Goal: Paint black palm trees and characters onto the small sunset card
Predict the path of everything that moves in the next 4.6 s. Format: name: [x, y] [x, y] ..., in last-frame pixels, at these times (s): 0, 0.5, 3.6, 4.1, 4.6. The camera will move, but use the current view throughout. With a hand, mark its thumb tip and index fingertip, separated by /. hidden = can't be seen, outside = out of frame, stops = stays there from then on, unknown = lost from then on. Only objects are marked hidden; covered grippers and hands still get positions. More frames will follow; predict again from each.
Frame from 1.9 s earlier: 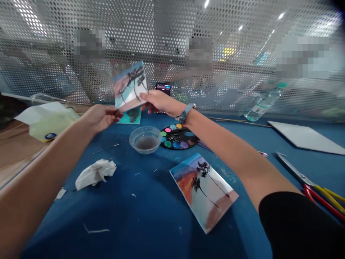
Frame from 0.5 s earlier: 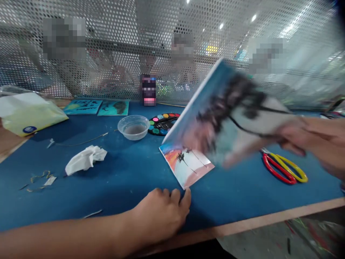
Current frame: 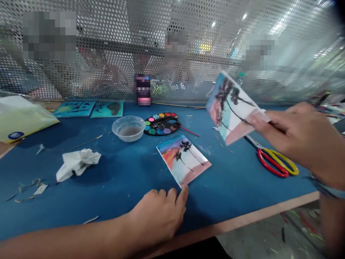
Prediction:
larger canvas with smudgy black palm trees and white back: [234, 108] [210, 137] [217, 119] [223, 116] [190, 124]
right hand: [249, 142]/[252, 152] [247, 134]/[246, 141] [211, 43]/[215, 70] [190, 90]/[210, 91] [181, 81]/[200, 74]

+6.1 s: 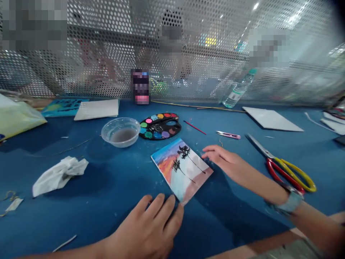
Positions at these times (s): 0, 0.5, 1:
thin red paintbrush: [195, 127] [192, 126] [207, 109]
left hand: [179, 235]/[183, 208] [153, 218]/[164, 207] [146, 218]/[160, 208]
right hand: [210, 154]/[203, 153] [191, 124]/[191, 125] [202, 114]/[205, 114]

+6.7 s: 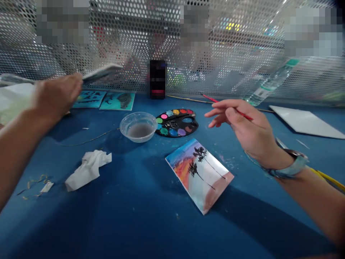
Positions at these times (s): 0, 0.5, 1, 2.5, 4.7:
larger canvas with smudgy black palm trees and white back: [100, 73] [194, 106] [222, 138] [241, 94] [220, 140]
thin red paintbrush: [226, 107] hidden hidden hidden [253, 92]
left hand: [92, 90]/[86, 81] [149, 127]/[147, 141] [169, 181]/[174, 181] [164, 184]/[173, 182] [178, 158]/[180, 152]

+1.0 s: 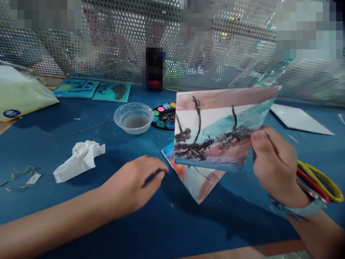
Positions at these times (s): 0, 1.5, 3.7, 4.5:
larger canvas with smudgy black palm trees and white back: [218, 128] [240, 81] [218, 123] [220, 123]
thin red paintbrush: hidden hidden [256, 68] [272, 82]
left hand: [164, 172]/[170, 172] [159, 174]/[168, 172] [174, 141]/[176, 139] [227, 164]/[214, 143]
right hand: [254, 132]/[261, 154] [277, 93]/[260, 111] [282, 96]/[289, 120] [296, 67]/[265, 114]

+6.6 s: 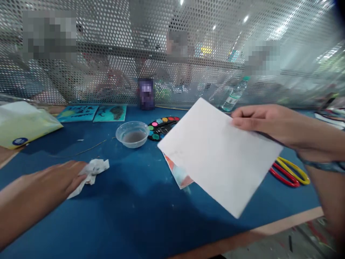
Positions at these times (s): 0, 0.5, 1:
larger canvas with smudgy black palm trees and white back: [220, 155] [225, 115] [224, 173]
left hand: [80, 169]/[82, 174] [89, 179]/[82, 186] [79, 153]/[81, 151]
right hand: [228, 120]/[227, 128] [229, 112]/[234, 120] [224, 126]/[227, 136]

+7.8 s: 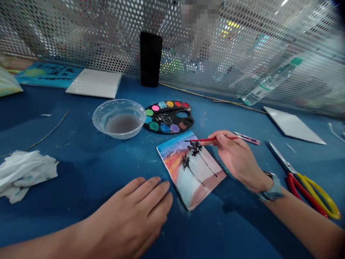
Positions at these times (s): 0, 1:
thin red paintbrush: [208, 140] [207, 115]
left hand: [169, 221]/[175, 201] [165, 202]/[170, 180]
right hand: [217, 133]/[211, 136] [207, 107]/[203, 118]

